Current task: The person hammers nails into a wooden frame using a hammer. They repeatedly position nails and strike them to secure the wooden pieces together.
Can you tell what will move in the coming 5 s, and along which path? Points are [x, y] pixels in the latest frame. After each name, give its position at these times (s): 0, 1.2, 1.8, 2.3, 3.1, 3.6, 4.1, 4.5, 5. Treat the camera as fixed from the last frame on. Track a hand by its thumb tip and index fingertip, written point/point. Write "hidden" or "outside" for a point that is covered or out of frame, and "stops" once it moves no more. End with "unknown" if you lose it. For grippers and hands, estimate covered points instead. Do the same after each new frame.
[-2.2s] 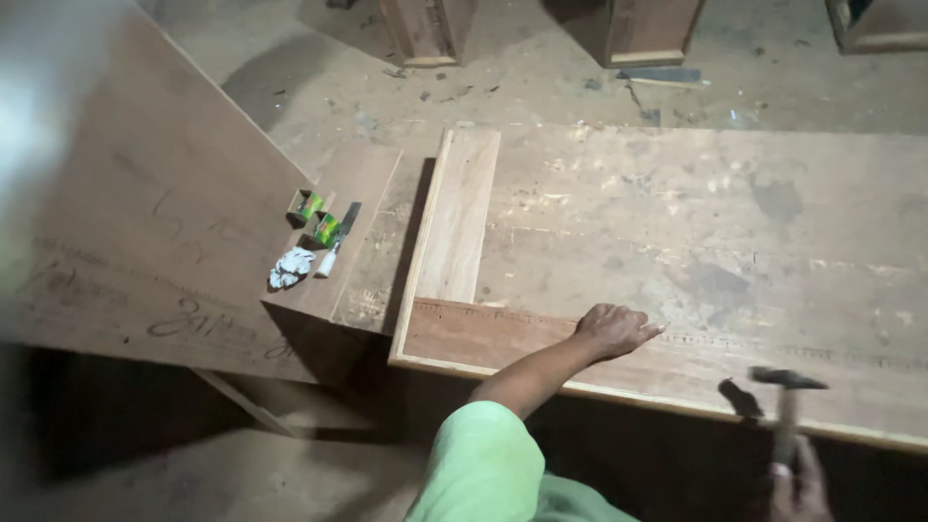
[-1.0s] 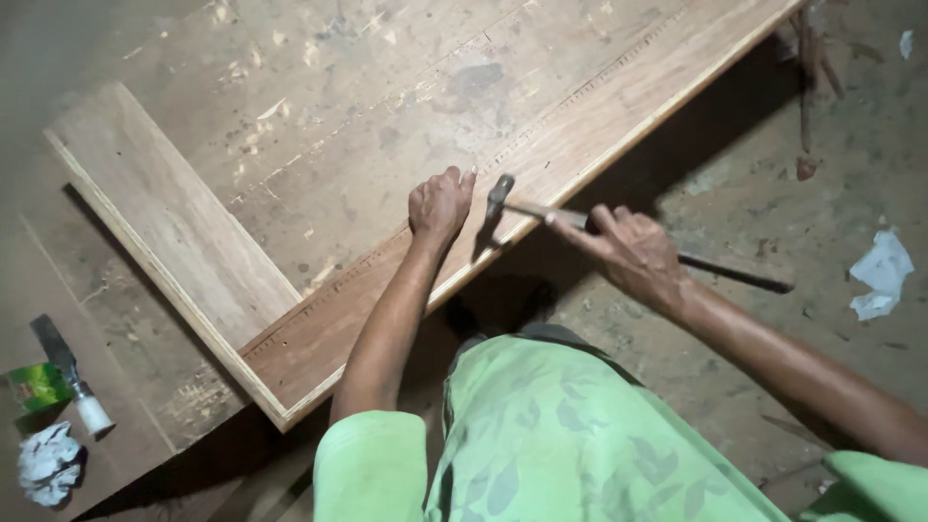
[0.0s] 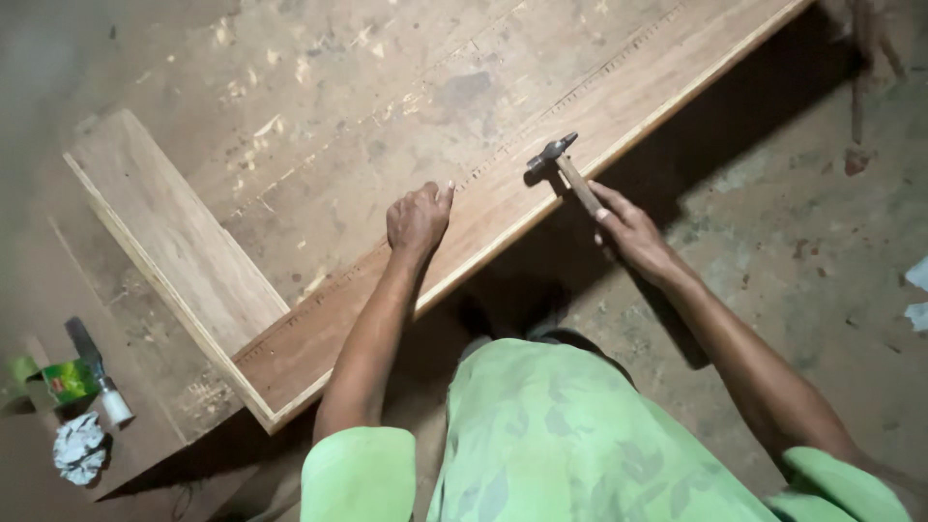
hammer with wooden handle: [605, 220] [601, 233] [600, 215] [639, 205] [609, 199] [569, 246] [590, 242] [596, 229] [641, 207]
right hand: [606, 206]/[598, 181] [603, 248]/[553, 220] [617, 233]/[602, 187] [629, 189]/[628, 162] [622, 190]/[614, 166] [574, 265]/[547, 226] [599, 247]/[556, 227] [612, 240]/[580, 207] [635, 196]/[637, 164]

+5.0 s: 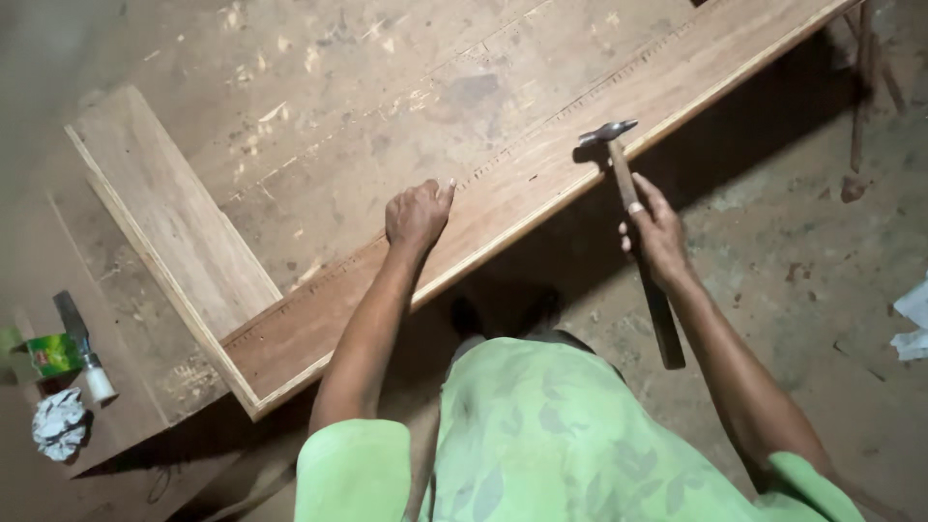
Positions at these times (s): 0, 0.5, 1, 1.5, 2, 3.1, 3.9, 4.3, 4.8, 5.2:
hammer with wooden handle: [637, 220] [599, 228] [585, 227] [597, 236] [582, 254] [625, 227] [623, 273] [607, 305] [550, 343] [469, 316]
left hand: [451, 182]/[436, 198] [450, 183]/[435, 200] [452, 183]/[437, 198] [454, 182]/[439, 198] [453, 181]/[438, 196] [465, 191]/[457, 170] [445, 177]/[437, 176] [410, 163]/[406, 146] [281, 273]/[275, 255] [298, 285]/[287, 268]
right hand: [631, 209]/[635, 178] [607, 212]/[607, 192] [586, 250]/[574, 207] [595, 255]/[553, 228] [604, 250]/[562, 231] [627, 213]/[620, 186] [623, 272]/[626, 243] [603, 311]/[611, 281] [547, 350]/[549, 310] [464, 308]/[464, 271]

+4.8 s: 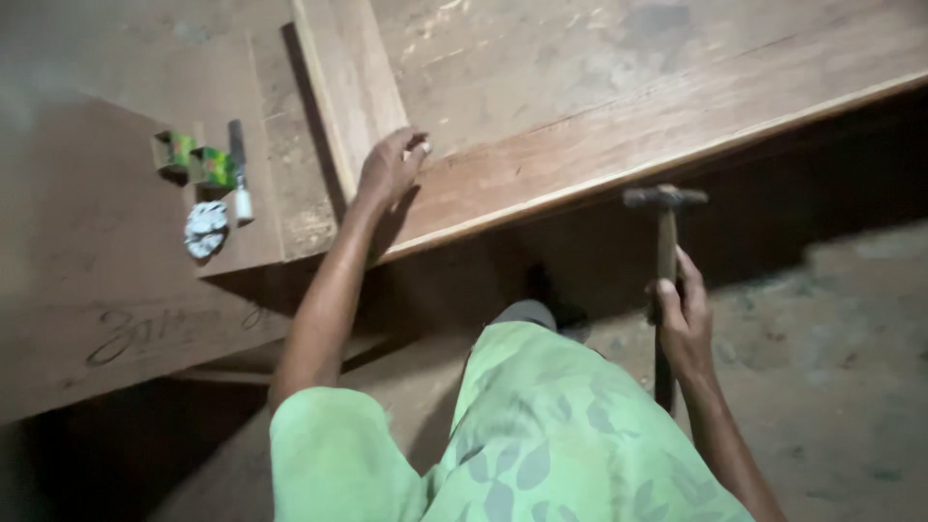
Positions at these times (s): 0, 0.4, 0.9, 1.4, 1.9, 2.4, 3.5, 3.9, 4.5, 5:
hammer with wooden handle: [667, 283] [589, 235] [550, 240] [573, 249] [561, 241] [585, 258] [589, 287] [609, 269] [626, 245] [625, 238]
left hand: [426, 144]/[423, 129] [434, 164]/[428, 146] [466, 170]/[461, 165] [470, 167]/[458, 168] [471, 165]/[460, 164] [464, 169]/[460, 164] [464, 156]/[453, 160] stops
right hand: [663, 287]/[676, 250] [588, 224]/[599, 190] [565, 233]/[577, 199] [558, 263]/[518, 231] [576, 240]/[540, 202] [580, 267]/[597, 235] [582, 288]/[607, 264] [608, 261]/[625, 234] [626, 226]/[643, 198] [623, 230]/[637, 200]

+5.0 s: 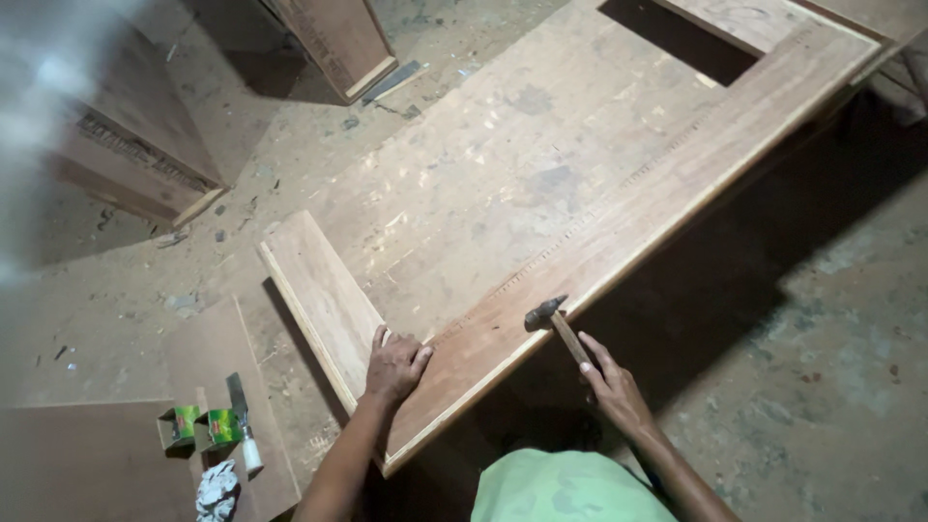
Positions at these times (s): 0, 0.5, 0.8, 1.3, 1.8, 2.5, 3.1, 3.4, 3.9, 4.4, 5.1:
hammer with wooden handle: [590, 371] [597, 369] [567, 378] [558, 397] [576, 374] [525, 400] [561, 384] [560, 389] [559, 380] [540, 388] [595, 342]
right hand: [584, 365]/[584, 334] [588, 351]/[586, 325] [563, 356]/[561, 331] [554, 375]/[555, 349] [558, 368]/[565, 337] [532, 413]/[501, 380] [552, 397]/[517, 374] [551, 392]/[514, 363] [559, 398]/[544, 357] [544, 390]/[518, 365] [575, 347]/[577, 323]

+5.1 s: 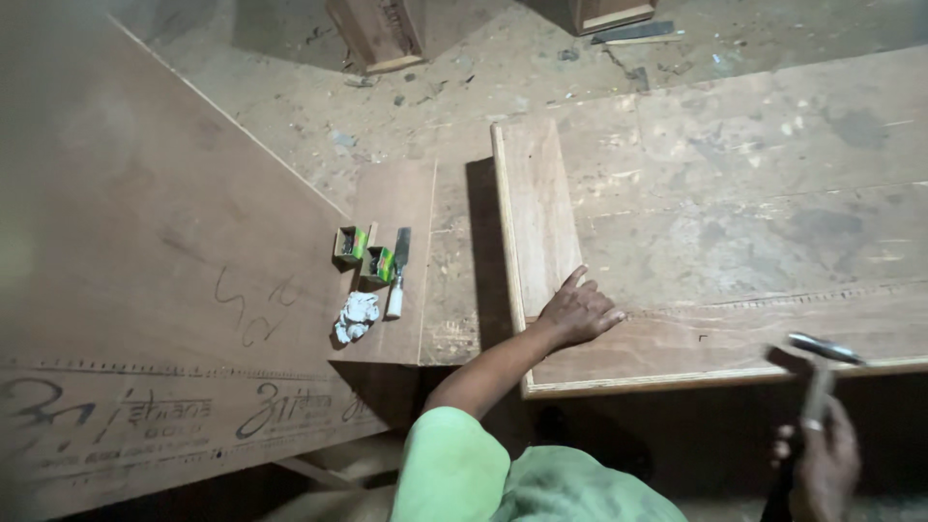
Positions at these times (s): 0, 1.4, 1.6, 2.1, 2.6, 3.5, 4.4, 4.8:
hammer with wooden handle: [812, 418] [728, 464] [728, 460] [789, 445] [786, 453] [776, 455] [750, 442] [814, 430]
right hand: [786, 409]/[795, 386] [714, 466]/[685, 417] [718, 457]/[683, 410] [769, 450]/[743, 399] [793, 442]/[812, 412] [751, 439]/[789, 408] [730, 440]/[697, 388] [790, 446]/[796, 392]

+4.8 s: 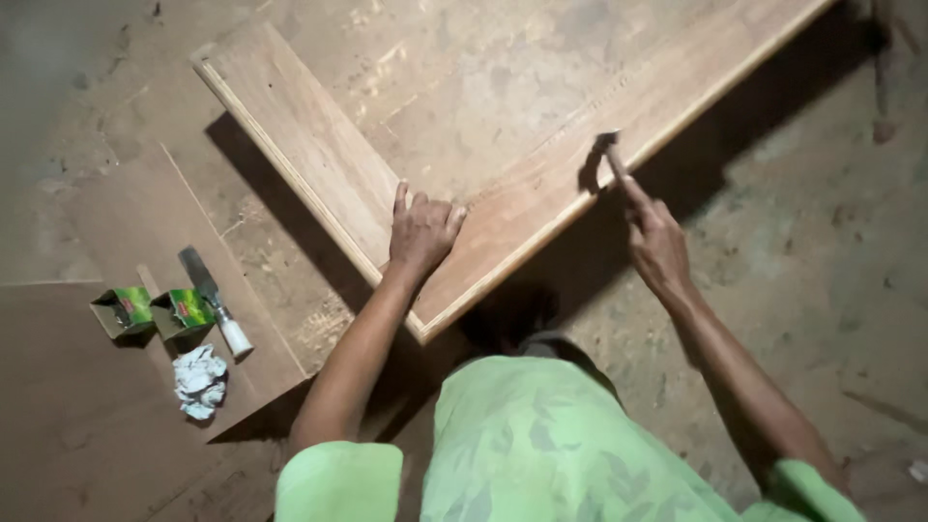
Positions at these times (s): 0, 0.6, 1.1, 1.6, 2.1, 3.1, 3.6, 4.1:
hammer with wooden handle: [638, 207] [638, 251] [653, 263] [654, 281] [602, 300] [479, 323] [463, 321] [476, 349]
left hand: [465, 209]/[449, 212] [539, 179]/[508, 156] [506, 160]/[496, 156] [503, 151]/[494, 159] [399, 115]/[379, 79] [396, 234]/[385, 201] [385, 229]/[379, 203] [386, 229]/[380, 204]
right hand: [628, 230]/[614, 185] [638, 244]/[641, 215] [649, 255]/[651, 225] [652, 276]/[653, 247] [595, 296]/[605, 268] [485, 326]/[483, 290] [463, 331]/[446, 297] [471, 345]/[417, 341]

